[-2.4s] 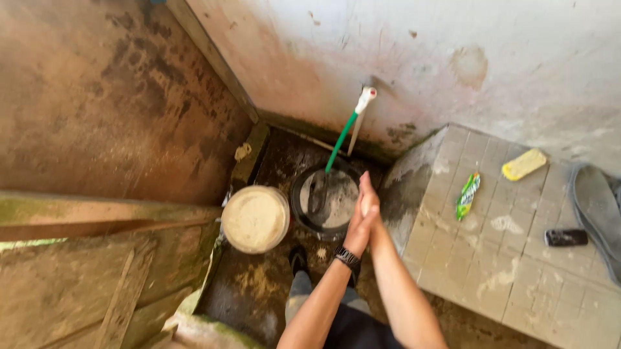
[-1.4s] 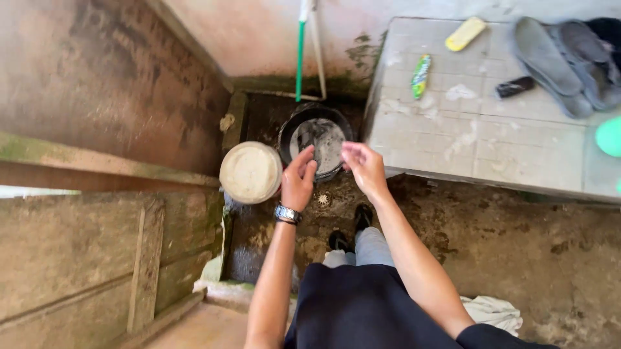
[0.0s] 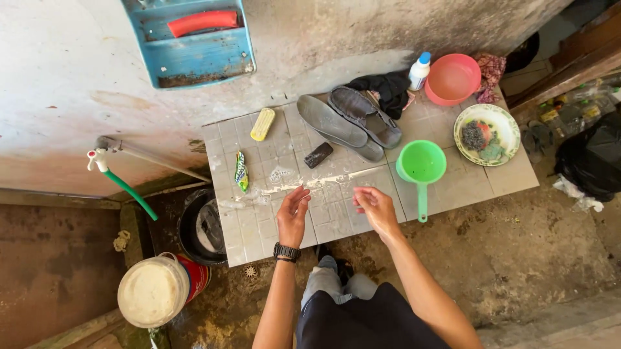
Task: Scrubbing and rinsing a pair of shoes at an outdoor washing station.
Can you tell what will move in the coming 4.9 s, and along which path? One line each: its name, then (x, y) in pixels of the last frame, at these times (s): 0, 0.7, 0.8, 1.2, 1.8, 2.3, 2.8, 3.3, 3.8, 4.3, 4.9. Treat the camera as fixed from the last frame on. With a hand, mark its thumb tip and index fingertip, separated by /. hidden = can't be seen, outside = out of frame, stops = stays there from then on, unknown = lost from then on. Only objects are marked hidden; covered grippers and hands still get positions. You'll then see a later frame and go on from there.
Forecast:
grey perforated rubber shoe: (365, 115) (365, 115) (366, 113) (354, 109) (296, 163) (274, 171) (276, 186) (285, 192) (266, 183) (243, 179) (243, 179)
black scrub brush with white bristles: (318, 155) (318, 155) (318, 155) (318, 155) (318, 155) (318, 155) (318, 155) (312, 160) (290, 187) (307, 191) (306, 189)
left hand: (305, 201)/(301, 188) (306, 184)/(301, 176) (310, 182)/(305, 175) (315, 179)/(310, 171) (315, 192)/(284, 179) (291, 211)/(266, 190) (288, 205)/(281, 203) (303, 213)/(294, 207) (269, 187)/(264, 188) (250, 175)/(234, 167) (239, 179)/(234, 185)
right hand: (358, 195)/(354, 191) (364, 129)/(370, 116) (365, 128)/(374, 116) (372, 112)/(379, 114) (308, 170)/(310, 172) (289, 184)/(292, 190) (309, 186)/(309, 167) (304, 166)/(313, 150) (280, 189)/(287, 181) (303, 176)/(294, 181) (304, 176)/(293, 177)

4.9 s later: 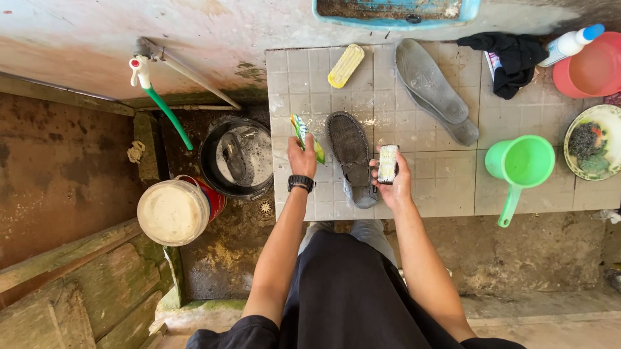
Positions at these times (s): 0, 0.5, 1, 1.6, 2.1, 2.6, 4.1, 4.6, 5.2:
grey perforated rubber shoe: (350, 158) (350, 158) (350, 158) (350, 158) (350, 158) (350, 158) (359, 157) (356, 151) (365, 159)
black scrub brush with white bristles: (387, 164) (365, 167) (370, 169) (371, 172) (372, 180) (384, 183) (388, 159) (364, 145) (379, 155)
green dish soap sachet: (307, 138) (353, 162) (356, 170) (365, 170) (361, 179) (327, 156) (317, 143) stops
left hand: (309, 135)/(301, 140) (356, 168)/(349, 166) (352, 174)/(354, 170) (364, 172)/(357, 172) (362, 179)/(359, 175) (330, 162)/(324, 152) (359, 149)/(361, 157) (341, 147)/(359, 138) (355, 154)/(369, 149)
right hand: (398, 152)/(378, 148) (376, 155)/(357, 151) (383, 158)/(361, 152) (383, 161)/(365, 156) (382, 168)/(362, 165) (398, 176)/(373, 168) (400, 150)/(391, 138) (361, 146)/(363, 127) (373, 154)/(376, 139)

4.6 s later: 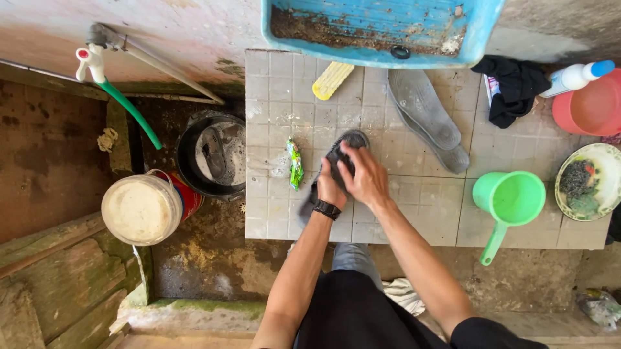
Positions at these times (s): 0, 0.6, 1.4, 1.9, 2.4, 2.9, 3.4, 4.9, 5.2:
grey perforated rubber shoe: (335, 170) (345, 178) (346, 177) (358, 174) (353, 175) (339, 181) (340, 180) (344, 174) (353, 171)
black scrub brush with white bristles: (346, 162) (362, 173) (367, 180) (367, 184) (379, 164) (366, 150) (366, 165) (359, 166) (334, 187)
left hand: (324, 159)/(344, 152) (338, 167)/(354, 164) (338, 165)/(356, 167) (342, 162)/(364, 164) (338, 167)/(358, 163) (332, 173)/(347, 174) (327, 161)/(350, 152) (319, 172)/(346, 176) (334, 181)/(349, 173)
right hand: (342, 164)/(345, 145) (354, 173)/(358, 158) (356, 185)/(357, 174) (358, 184)/(361, 174) (375, 162)/(380, 145) (361, 148)/(368, 135) (361, 163)/(367, 149) (349, 170)/(353, 156) (336, 182)/(341, 164)

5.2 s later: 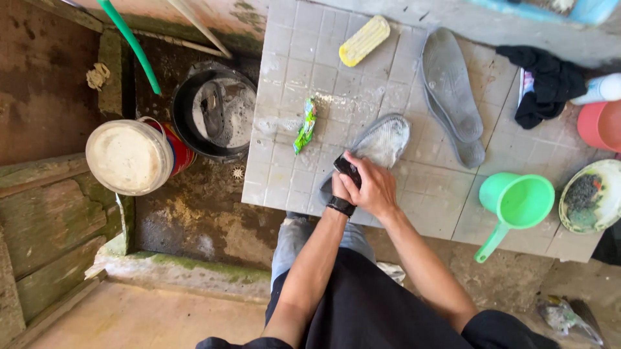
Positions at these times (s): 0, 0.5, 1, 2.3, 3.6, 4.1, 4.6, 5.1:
grey perforated rubber shoe: (369, 157) (364, 169) (360, 173) (365, 168) (363, 170) (358, 169) (357, 179) (359, 181)
black scrub brush with white bristles: (347, 171) (402, 152) (407, 155) (390, 165) (411, 156) (392, 162) (391, 175) (389, 174)
left hand: (341, 165)/(358, 159) (357, 152)/(378, 150) (363, 150)/(381, 149) (363, 151)/(378, 157) (371, 162)/(384, 161) (358, 161)/(369, 176) (372, 186)/(374, 174) (374, 194)/(381, 179)
right hand: (351, 166)/(359, 148) (390, 157)/(388, 142) (407, 148)/(418, 132) (398, 163)/(416, 143) (409, 156)/(410, 140) (392, 158)/(396, 141) (402, 161)/(405, 143) (397, 167)/(402, 150)

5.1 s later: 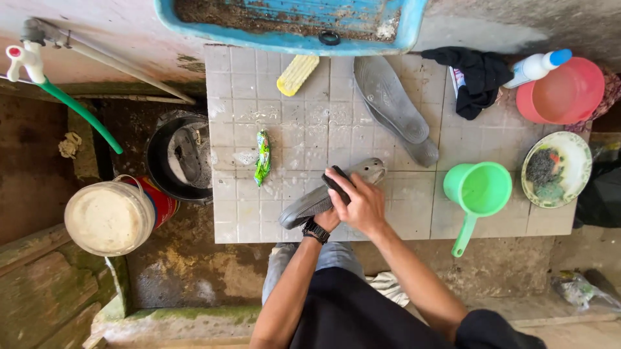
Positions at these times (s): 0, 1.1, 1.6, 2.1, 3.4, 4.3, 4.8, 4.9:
grey perforated rubber shoe: (328, 194) (326, 192) (342, 194) (331, 189) (327, 195) (327, 179) stops
black scrub brush with white bristles: (337, 185) (367, 170) (432, 169) (397, 168) (380, 173) (351, 173) (357, 162) (349, 165)
left hand: (346, 203)/(348, 188) (338, 199)/(344, 185) (341, 200)/(349, 197) (334, 184)/(327, 208) (320, 174)/(330, 178) (324, 206)/(321, 186) stops
right hand: (344, 177)/(343, 160) (363, 166)/(365, 151) (433, 167)/(445, 151) (394, 172)/(418, 156) (378, 177)/(393, 157) (345, 177)/(351, 158) (351, 159)/(352, 143) (343, 168)/(345, 150)

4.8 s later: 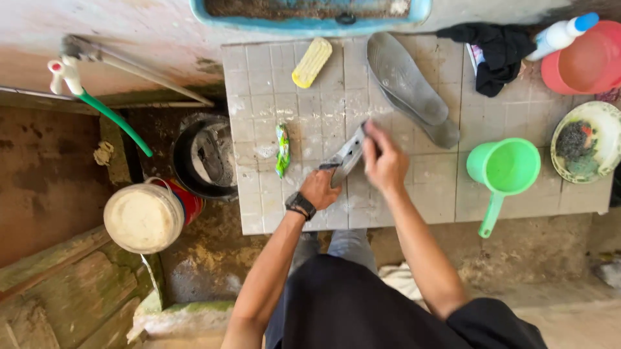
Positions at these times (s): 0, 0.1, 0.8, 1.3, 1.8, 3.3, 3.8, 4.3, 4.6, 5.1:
grey perforated rubber shoe: (343, 161) (342, 161) (351, 157) (355, 165) (345, 164) (372, 171) (347, 175) (350, 182) (370, 204) (346, 203)
black scrub brush with white bristles: (373, 142) (365, 146) (360, 175) (395, 143) (368, 162) (428, 182) (385, 207) (387, 217) (399, 192) (368, 188)
left hand: (337, 187)/(335, 171) (338, 187)/(336, 170) (341, 191)/(337, 179) (346, 196)/(347, 176) (360, 169)/(353, 163) (390, 186)/(382, 182) (367, 193)/(362, 191) (366, 202)/(362, 197) (390, 215)/(369, 180) (355, 216)/(349, 206)
right hand: (367, 140)/(367, 124) (359, 150)/(360, 131) (355, 175)/(350, 162) (391, 147)/(393, 133) (377, 156)/(384, 133) (414, 183)/(421, 160) (365, 219)/(366, 200) (376, 223)/(380, 202) (402, 190)/(398, 168) (369, 194)/(364, 176)

